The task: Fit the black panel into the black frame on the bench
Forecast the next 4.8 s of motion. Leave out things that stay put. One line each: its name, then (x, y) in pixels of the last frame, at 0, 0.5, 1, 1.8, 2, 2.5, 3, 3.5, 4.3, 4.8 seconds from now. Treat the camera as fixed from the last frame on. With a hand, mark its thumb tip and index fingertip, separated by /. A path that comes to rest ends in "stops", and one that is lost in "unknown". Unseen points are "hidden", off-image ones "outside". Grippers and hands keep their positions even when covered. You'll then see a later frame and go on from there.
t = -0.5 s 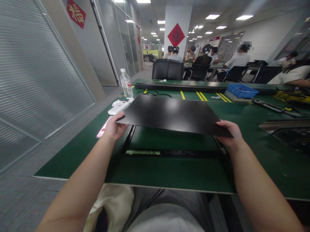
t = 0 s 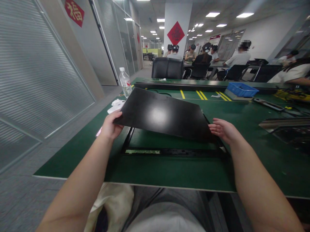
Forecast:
thin black panel: (165, 115) (165, 117) (168, 119) (168, 120) (168, 121) (169, 121) (170, 121) stops
left hand: (123, 113)/(125, 110) (128, 118)/(128, 115) (129, 119)/(128, 116) (131, 121)/(130, 118) (131, 121)/(130, 119) (133, 122)/(131, 118) (133, 123)/(132, 119) (132, 117)/(133, 117) (134, 115)/(136, 116) (135, 116)/(135, 117)
right hand: (212, 124)/(213, 119) (213, 125)/(216, 119) (212, 125)/(216, 120) (213, 125)/(213, 125) (214, 125)/(213, 125) (214, 125)/(215, 125) (214, 126)/(214, 126) stops

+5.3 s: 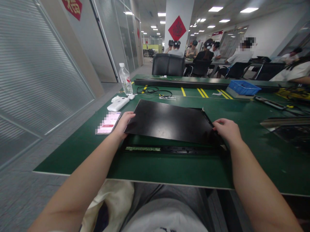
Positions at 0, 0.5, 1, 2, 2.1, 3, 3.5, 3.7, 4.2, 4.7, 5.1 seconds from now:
left hand: (137, 115)/(134, 113) (135, 118)/(134, 114) (135, 119)/(134, 114) (137, 117)/(137, 110) (137, 118)/(138, 111) (137, 120)/(138, 113) (137, 118)/(138, 113) (136, 118)/(137, 114) (138, 124)/(136, 121) (139, 125)/(137, 126) (139, 125)/(137, 125)

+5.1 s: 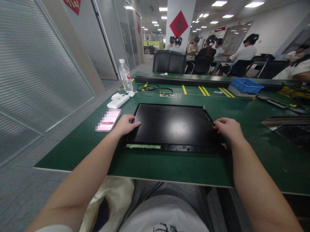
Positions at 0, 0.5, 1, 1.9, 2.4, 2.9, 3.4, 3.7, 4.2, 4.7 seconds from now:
left hand: (140, 123)/(137, 122) (140, 123)/(137, 122) (140, 124)/(138, 121) (140, 124)/(137, 121) (140, 125)/(138, 120) (140, 124)/(137, 120) (140, 124)/(138, 119) (140, 124)/(138, 118) (136, 121)/(133, 115) (133, 122)/(134, 119)

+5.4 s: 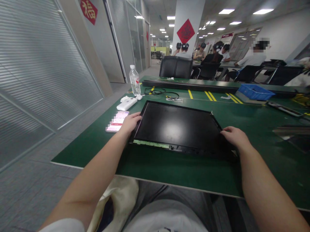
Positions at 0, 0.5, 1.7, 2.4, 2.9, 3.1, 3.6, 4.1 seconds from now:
thin black panel: (180, 126) (181, 125) (179, 122) (185, 115) (234, 115) (251, 115) (253, 121) (251, 122)
left hand: (142, 118)/(142, 114) (145, 115)/(140, 112) (148, 117)/(148, 111) (139, 109)/(143, 108) (139, 109)/(142, 116) (144, 114)/(145, 115) (142, 126)/(146, 118) (141, 126)/(146, 120)
right hand: (221, 132)/(222, 133) (222, 132)/(223, 132) (221, 130)/(222, 129) (237, 121)/(232, 116) unknown

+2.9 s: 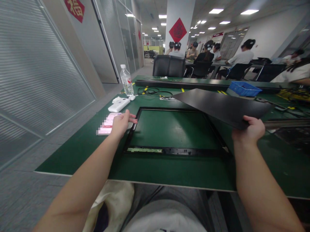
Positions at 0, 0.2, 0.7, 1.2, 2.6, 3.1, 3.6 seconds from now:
thin black panel: (224, 112) (240, 111) (242, 117) (240, 118) (236, 118) stops
left hand: (131, 110)/(135, 117) (136, 115)/(138, 116) (135, 127)/(139, 119) (134, 127)/(140, 121) stops

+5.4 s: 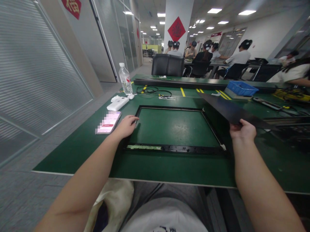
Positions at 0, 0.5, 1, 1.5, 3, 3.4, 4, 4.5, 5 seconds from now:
thin black panel: hidden (210, 99) (179, 112) (165, 116) (166, 120) (164, 119) (169, 123) stops
left hand: (135, 124)/(139, 120) (134, 114)/(136, 112) (127, 109)/(134, 111) (125, 111)/(130, 108) (132, 117)/(135, 112) (130, 115)/(132, 111) (139, 119)/(138, 117) (142, 120)/(140, 117) (139, 117)/(141, 115)

